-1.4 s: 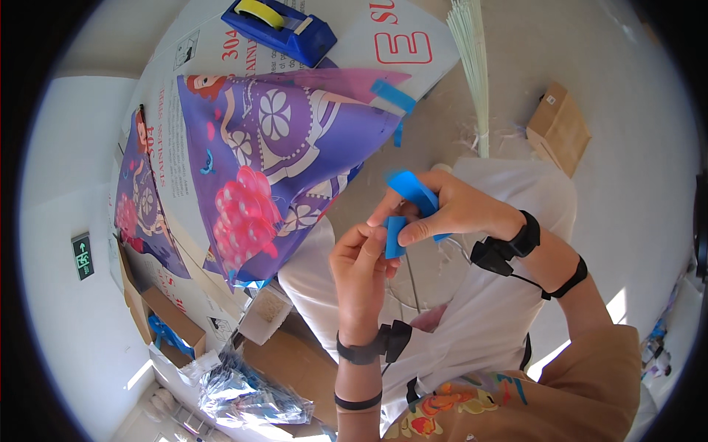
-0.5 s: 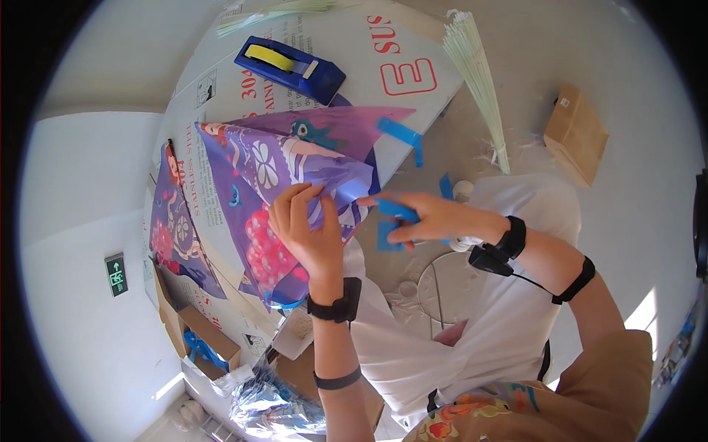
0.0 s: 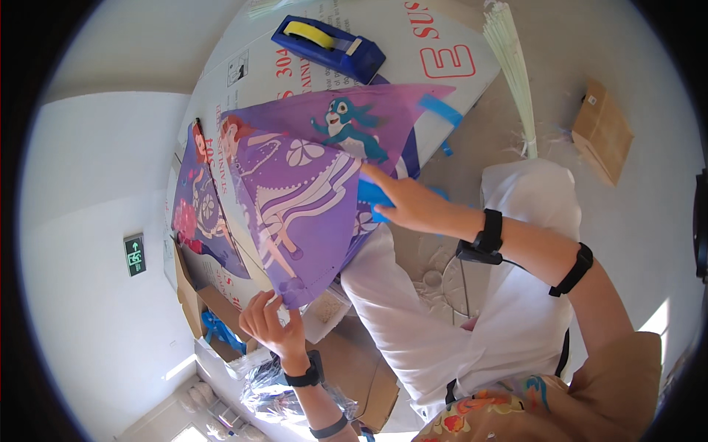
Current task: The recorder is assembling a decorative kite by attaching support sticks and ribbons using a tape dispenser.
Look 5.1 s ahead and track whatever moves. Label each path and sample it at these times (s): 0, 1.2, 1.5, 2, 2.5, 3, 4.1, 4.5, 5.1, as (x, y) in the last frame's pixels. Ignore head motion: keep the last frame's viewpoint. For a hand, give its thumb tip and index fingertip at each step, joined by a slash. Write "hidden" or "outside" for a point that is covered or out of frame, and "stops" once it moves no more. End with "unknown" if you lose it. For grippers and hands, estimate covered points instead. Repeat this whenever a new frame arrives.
purple princess kite: (301, 188) (309, 164) stops
blue ribbon strip: (376, 204) (385, 208) (376, 203) (375, 207) (373, 203) (371, 202) (369, 203) (428, 196) (416, 196)
blue ribbon strip: (371, 190) (399, 182) (383, 180) (393, 205) (391, 215) (391, 215) (380, 220) hidden hidden
left hand: (285, 301)/(281, 298) (354, 184)/(351, 153) (358, 191)/(351, 180) (361, 203)/(356, 184) (358, 204)/(354, 184) (357, 203)/(352, 182) (338, 123)/(339, 111) (348, 37)/(341, 51) (341, 58)/(342, 63)
right hand: (378, 211)/(361, 169) (387, 206)/(391, 197) (374, 198)/(384, 191) (390, 206)/(378, 192) (404, 216)/(375, 201) (405, 218)/(373, 200) (395, 212)/(375, 201) (380, 221)/(374, 209) (367, 223)/(366, 215)

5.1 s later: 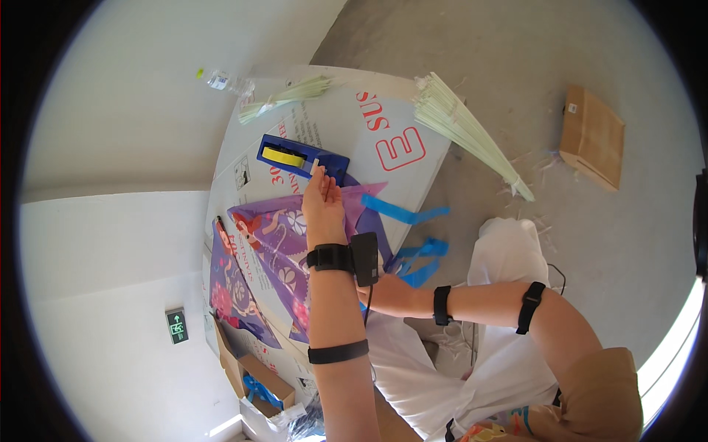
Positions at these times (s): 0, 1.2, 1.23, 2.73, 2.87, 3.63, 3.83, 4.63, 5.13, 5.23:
blue ribbon strip: (412, 265) (371, 274) (367, 278) (368, 290) (367, 290) (370, 285) stops
blue ribbon strip: hidden (377, 291) (374, 296) (373, 300) (373, 301) (388, 282) (402, 282) (396, 330) stops
left hand: (317, 165)/(320, 167) (331, 293)/(316, 256) (332, 297)/(313, 252) (350, 271)/(345, 257) (352, 271)/(341, 255) (361, 304)/(353, 277) (361, 302)/(350, 280) (365, 332)/(380, 330) (376, 331)/(383, 326) (377, 331)/(383, 325)
right hand: (369, 297)/(367, 291) (381, 289)/(371, 281) (384, 288)/(371, 279) (385, 291)/(368, 283) (385, 291)/(368, 283) (392, 285)/(372, 275) (397, 293)/(384, 279) (388, 331)/(394, 323) stops

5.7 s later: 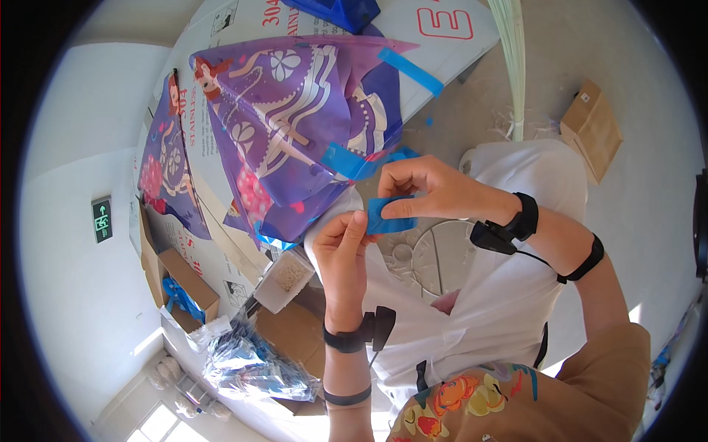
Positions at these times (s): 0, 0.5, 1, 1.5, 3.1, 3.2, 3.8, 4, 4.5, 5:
blue ribbon strip: (389, 215) (391, 222) (358, 220) (331, 189) stops
left hand: (351, 214)/(365, 216) (376, 213)/(378, 216) (337, 218)/(331, 203) (307, 203)/(297, 187) (328, 218)/(324, 186) (328, 219)/(324, 186) (323, 221)/(324, 186) (323, 223)/(323, 187) unknown

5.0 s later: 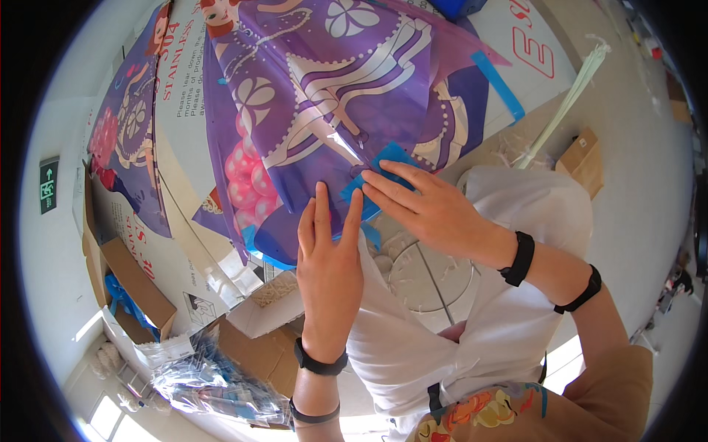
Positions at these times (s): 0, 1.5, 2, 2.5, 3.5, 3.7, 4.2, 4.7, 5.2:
blue ribbon strip: (363, 197) (366, 195) (367, 194) (368, 194) (362, 193) (372, 201) (427, 186) (416, 190) (430, 190)
left hand: (340, 241)/(356, 193) (346, 241)/(360, 189) (345, 238)/(358, 191) (345, 237)/(358, 191) (338, 238)/(342, 191) (475, 166)/(448, 117) outside outside outside
right hand: (400, 212)/(377, 189) (405, 209)/(377, 182) (406, 208)/(378, 182) (405, 207)/(378, 182) (399, 209)/(370, 183) (395, 202)/(372, 176) (361, 205)/(357, 188) (352, 206)/(347, 191) (357, 202)/(347, 175)

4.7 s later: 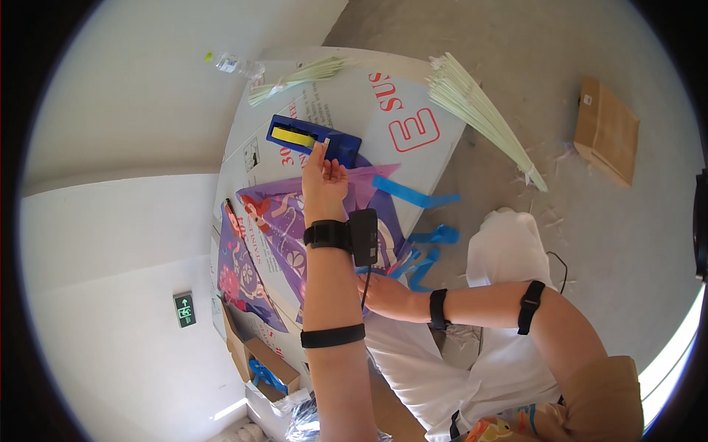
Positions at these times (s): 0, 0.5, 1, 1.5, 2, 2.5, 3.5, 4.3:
purple princess kite: (288, 227) (288, 227) (288, 227) (288, 227) (288, 227) (288, 227) (288, 227) (290, 306)
blue ribbon strip: (437, 235) (437, 235) (437, 235) (437, 235) (437, 235) (437, 235) (437, 235) (404, 255)
blue ribbon strip: (420, 269) (422, 268) (363, 289) (366, 292) (369, 294) (370, 298) (366, 294) (350, 348)
left hand: (314, 142)/(320, 147) (334, 140)/(338, 142) (316, 235)/(314, 226) (342, 295)/(336, 272) (349, 283)/(349, 273) (355, 281)/(352, 267) (362, 304)/(350, 287) (346, 399)/(334, 391)
right hand: (372, 297)/(368, 289) (367, 296)/(354, 284) (379, 292)/(366, 280) (389, 294)/(370, 283) (391, 293)/(370, 283) (387, 293)/(367, 282) (352, 248)/(349, 228) (312, 273)/(317, 266)

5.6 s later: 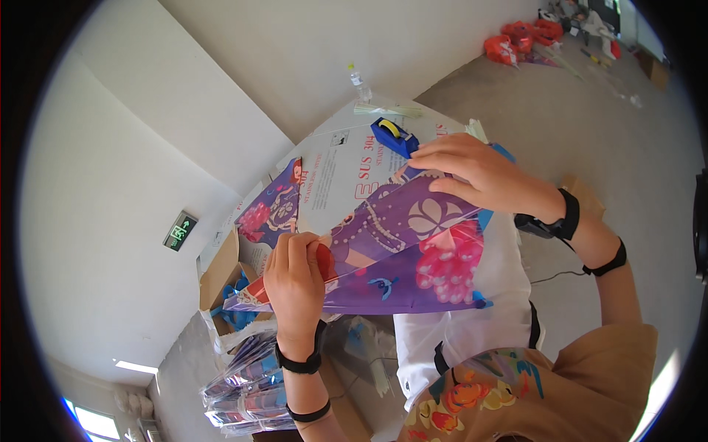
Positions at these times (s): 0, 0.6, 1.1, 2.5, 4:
purple princess kite: (398, 243) (388, 198) (389, 179) (266, 134) (370, 204)
blue ribbon strip: hidden (446, 280) (418, 242) (371, 122) (446, 176)
blue ribbon strip: hidden (422, 288) (407, 256) (363, 136) (440, 206)
left hand: (316, 242)/(313, 243) (273, 252)/(263, 235) (312, 212)/(309, 204) (237, 189)/(232, 189) (359, 269)/(356, 260)
right hand: (435, 181)/(421, 161) (411, 118)/(407, 115) (413, 134)/(411, 130) (380, 81)/(374, 74) (414, 220)/(406, 215)

